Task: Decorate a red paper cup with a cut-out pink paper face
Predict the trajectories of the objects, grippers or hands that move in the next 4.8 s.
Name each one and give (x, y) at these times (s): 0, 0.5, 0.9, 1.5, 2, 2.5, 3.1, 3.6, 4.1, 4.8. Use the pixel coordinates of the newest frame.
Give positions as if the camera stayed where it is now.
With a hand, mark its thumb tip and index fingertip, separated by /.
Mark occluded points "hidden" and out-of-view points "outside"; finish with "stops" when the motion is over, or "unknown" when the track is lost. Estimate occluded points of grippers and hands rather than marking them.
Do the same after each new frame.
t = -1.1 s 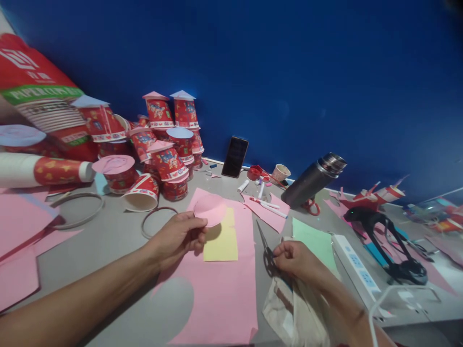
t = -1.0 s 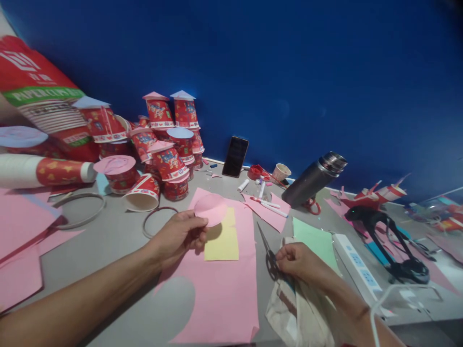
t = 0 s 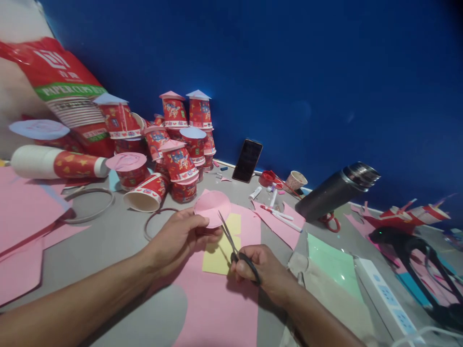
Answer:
pink paper circle: (213, 208) (214, 211) (214, 212) (214, 213) (215, 213) (216, 214) (216, 216) (212, 203) (219, 214) (228, 236)
black-handled scissors: (234, 250) (233, 250) (233, 251) (232, 252) (233, 251) (232, 253) (232, 254) (258, 239) (258, 245) (256, 237)
left hand: (214, 221)/(215, 218) (218, 224)/(213, 222) (217, 224)/(215, 224) (219, 227)/(220, 223) (219, 228)/(219, 224) (219, 230)/(220, 224) (215, 230)/(216, 226) (213, 217)/(206, 221) (219, 228)/(211, 232) (221, 240)/(212, 242)
right hand: (233, 267)/(237, 277) (223, 272)/(235, 280) (222, 272)/(237, 283) (222, 272)/(238, 283) (223, 273)/(238, 283) (222, 273)/(238, 285) (222, 277)/(237, 283) (261, 255)/(267, 253) (267, 246)/(266, 248) (226, 250)/(236, 252)

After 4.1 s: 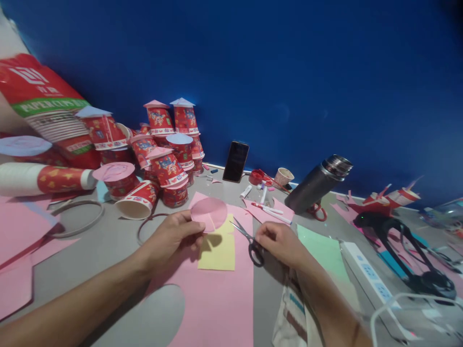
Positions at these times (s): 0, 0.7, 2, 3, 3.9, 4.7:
pink paper circle: (209, 214) (220, 233) (219, 245) (221, 242) (207, 251) (214, 245)
left hand: (210, 227)/(202, 232) (213, 238)/(205, 241) (222, 240)/(214, 251) (220, 239)/(212, 243) (219, 234)/(209, 234) (224, 231)/(221, 233)
right hand: (258, 240)/(257, 242) (218, 247)/(228, 248) (234, 236)/(230, 235) (227, 248)/(233, 254) (274, 210)/(271, 211) (280, 200)/(280, 205)

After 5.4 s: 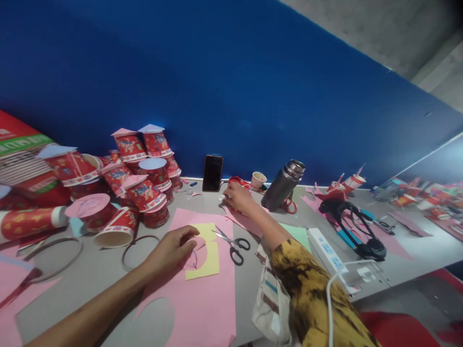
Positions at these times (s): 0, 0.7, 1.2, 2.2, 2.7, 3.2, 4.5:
white glue stick: (223, 197) (224, 222) (210, 232) (207, 236) (211, 232) (213, 228) (200, 224)
left hand: (198, 242)/(199, 239) (196, 239)/(198, 238) (190, 241)/(195, 248) (192, 244)/(194, 252) (192, 244)/(191, 254) (192, 244)/(191, 254) (200, 243)/(191, 245)
right hand: (226, 199)/(224, 199) (220, 224)/(225, 224) (208, 235)/(208, 233) (201, 242)/(201, 242) (206, 237)/(206, 235) (209, 233)/(206, 231) (227, 234)/(217, 228)

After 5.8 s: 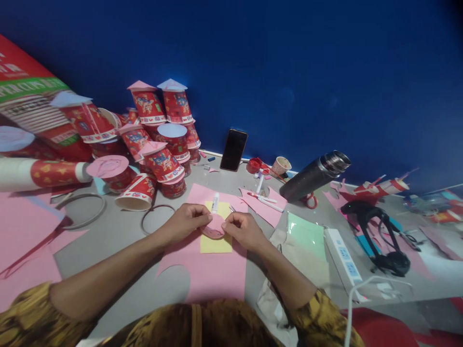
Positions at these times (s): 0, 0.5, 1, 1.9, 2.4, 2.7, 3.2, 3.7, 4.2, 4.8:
pink paper circle: (213, 227) (214, 231) (216, 231) (217, 230) (217, 225) (216, 228) (223, 209) (225, 210) (217, 213) (218, 215)
left hand: (216, 219)/(209, 225) (217, 223)/(210, 229) (220, 229)/(213, 232) (221, 229)/(217, 231) (221, 223)/(215, 226) (220, 216)/(212, 226) (214, 210)/(216, 202) (220, 215)/(214, 226) (222, 223)/(213, 230) (220, 222)/(215, 228)
right hand: (223, 226)/(227, 231) (221, 227)/(227, 234) (221, 228)/(227, 234) (220, 231)/(224, 234) (226, 229)/(228, 231) (225, 230)/(228, 232) (233, 218)/(231, 222) (233, 222)/(229, 225) (230, 221)/(233, 226) (228, 222)/(237, 231)

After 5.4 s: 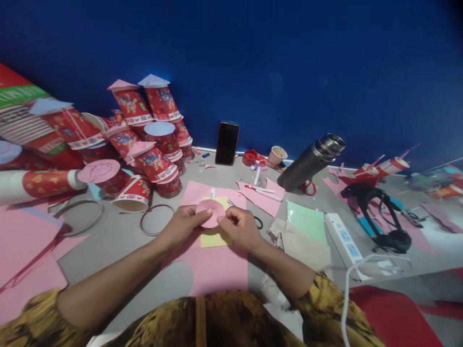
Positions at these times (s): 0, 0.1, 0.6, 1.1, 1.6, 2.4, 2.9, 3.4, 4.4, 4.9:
pink paper circle: (210, 214) (213, 210) (216, 208) (216, 207) (210, 214) (217, 209) stops
black smartphone: (227, 143) (227, 143) (227, 143) (227, 143) (227, 143) (227, 143) (225, 140) (226, 147) (222, 152) (222, 154)
left hand: (216, 212)/(212, 220) (214, 211)/(209, 221) (216, 218)/(209, 227) (215, 212)/(213, 222) (211, 207)/(208, 213) (209, 179)/(207, 175) (217, 144)/(219, 140) (213, 145)/(224, 146) (213, 147)/(228, 147) (214, 148)/(228, 149)
right hand: (220, 219)/(228, 227) (222, 216)/(230, 225) (223, 215)/(232, 224) (228, 209)/(229, 218) (229, 206)/(223, 204) (238, 161)/(237, 158) (229, 154)/(228, 143) (234, 151)/(232, 146) (244, 146)/(242, 154) (236, 160)/(233, 158)

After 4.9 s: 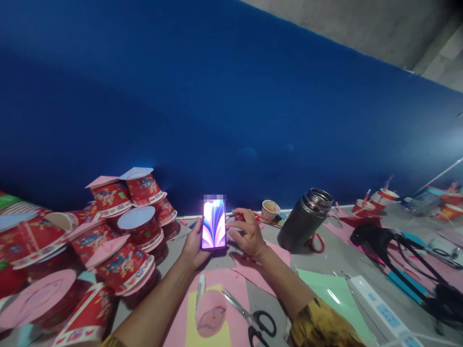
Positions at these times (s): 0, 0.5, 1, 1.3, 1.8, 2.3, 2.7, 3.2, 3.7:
right hand: (229, 231)/(226, 228) (229, 221)/(230, 206) (248, 209)/(241, 216) (234, 223)/(230, 218) (214, 241)/(213, 227) (224, 240)/(225, 230) (221, 243)/(221, 234) stops

